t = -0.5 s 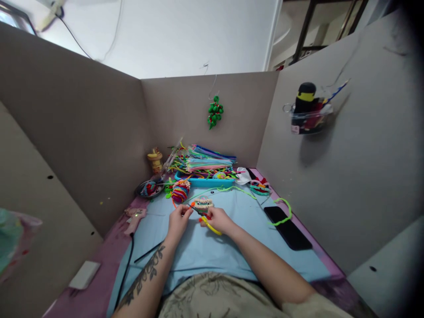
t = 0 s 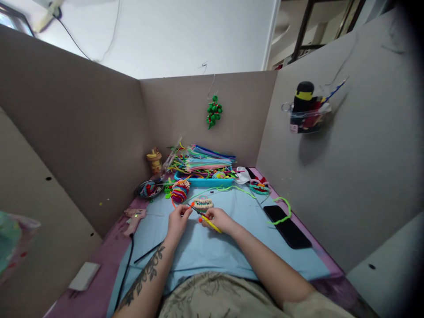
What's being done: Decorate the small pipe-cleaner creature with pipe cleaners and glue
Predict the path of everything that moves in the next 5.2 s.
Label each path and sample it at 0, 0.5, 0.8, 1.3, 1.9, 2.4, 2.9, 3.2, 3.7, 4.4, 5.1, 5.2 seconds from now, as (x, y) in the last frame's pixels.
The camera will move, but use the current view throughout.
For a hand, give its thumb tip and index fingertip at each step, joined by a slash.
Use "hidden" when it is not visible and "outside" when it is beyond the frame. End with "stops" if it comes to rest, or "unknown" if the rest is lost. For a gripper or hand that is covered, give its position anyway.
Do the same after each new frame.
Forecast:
red and yellow scissors: (207, 220) (211, 218) (216, 210) (215, 212) (234, 193) (234, 200) (241, 199) (245, 201) stops
long orange pipe cleaner: (174, 205) (173, 202) (168, 192) (176, 143) (191, 186) stops
small orange pipe-cleaner coil: (193, 204) (194, 204) (194, 204) (194, 204) (201, 205) (207, 205) stops
left hand: (191, 210)/(190, 211) (182, 204)/(181, 206) (160, 195)/(159, 196) (160, 158)/(158, 153) (189, 206)/(190, 209) (207, 204)/(206, 204) (207, 209)/(204, 207) (208, 211)/(205, 202) stops
right hand: (201, 226)/(206, 222) (202, 220)/(206, 218) (205, 209)/(208, 214) (207, 217)/(210, 214) (228, 194)/(233, 192) (235, 200)/(239, 197) (243, 200)/(244, 196) (208, 209)/(204, 204) (207, 210)/(204, 208) (207, 211)/(202, 205) stops

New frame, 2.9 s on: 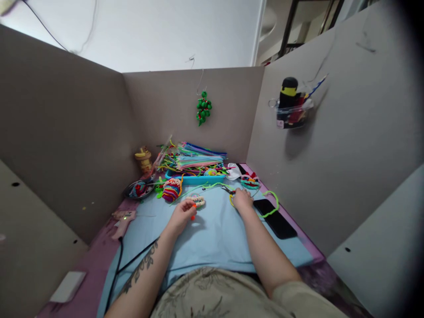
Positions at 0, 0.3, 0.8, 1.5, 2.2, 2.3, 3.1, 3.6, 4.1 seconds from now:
right hand: (234, 196)/(235, 192) (199, 207)/(195, 202) (198, 208)/(195, 207) (198, 209)/(193, 204) (198, 210)/(193, 204) (198, 209)/(194, 203) (200, 206)/(199, 207) stops

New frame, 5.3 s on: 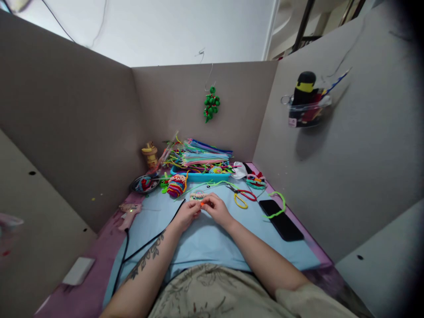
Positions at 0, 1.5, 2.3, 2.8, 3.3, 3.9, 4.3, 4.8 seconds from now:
left hand: (201, 203)/(202, 210) (201, 204)/(200, 211) (200, 202)/(200, 211) (201, 203)/(199, 200) (202, 203)/(200, 203) (201, 203)/(199, 203) (201, 203)/(204, 206) (203, 206)/(204, 211)

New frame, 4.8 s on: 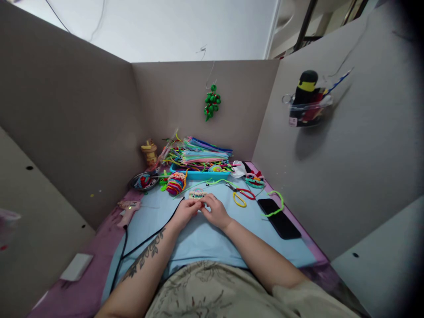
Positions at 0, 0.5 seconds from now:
left hand: (202, 203)/(203, 208) (192, 195)/(196, 197)
right hand: (203, 207)/(198, 202) (202, 210)/(205, 210)

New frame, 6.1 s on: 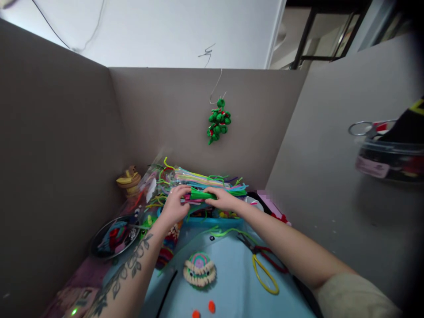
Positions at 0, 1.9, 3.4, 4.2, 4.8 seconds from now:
bunch of green pipe cleaners: (201, 195) (163, 214) (116, 41) (34, 5) (34, 5)
bundle of multicolored pipe cleaners: (207, 200) (217, 195) (205, 198) stops
left hand: (186, 201)/(193, 193) (210, 201)/(214, 193) (69, 26)/(121, 66) (174, 275)/(169, 249) outside/(166, 300)
right hand: (207, 201)/(201, 195) (156, 223)/(152, 221) (214, 203)/(211, 208) (222, 279)/(221, 279) (227, 291)/(225, 294)

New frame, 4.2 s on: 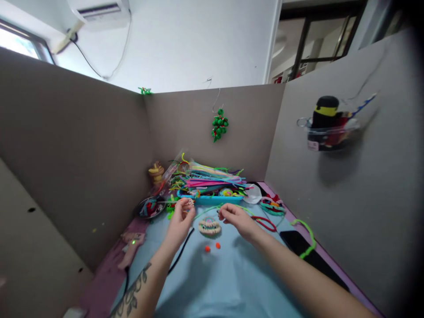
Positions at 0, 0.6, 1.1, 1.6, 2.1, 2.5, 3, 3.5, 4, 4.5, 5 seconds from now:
black pipe cleaner: (182, 251) (182, 251) (182, 251) (182, 251) (182, 251) (182, 251) (182, 251) (180, 249) (199, 236) hidden hidden
left hand: (194, 207)/(189, 200) (185, 238)/(189, 230) (184, 237)/(187, 231) (184, 236)/(186, 230) (205, 235)/(208, 234) (205, 243)/(208, 241) (188, 230)/(189, 227) (181, 256)/(178, 257) (204, 250)/(207, 240) (189, 248)/(190, 240) (136, 249)/(129, 256)
right hand: (220, 209)/(221, 214) (226, 228)/(226, 232) (227, 228)/(226, 232) (228, 226)/(227, 231) (222, 243)/(218, 242) (219, 245)/(217, 243) (219, 247)/(217, 244) (221, 242)/(218, 243) (218, 232)/(215, 234) unknown

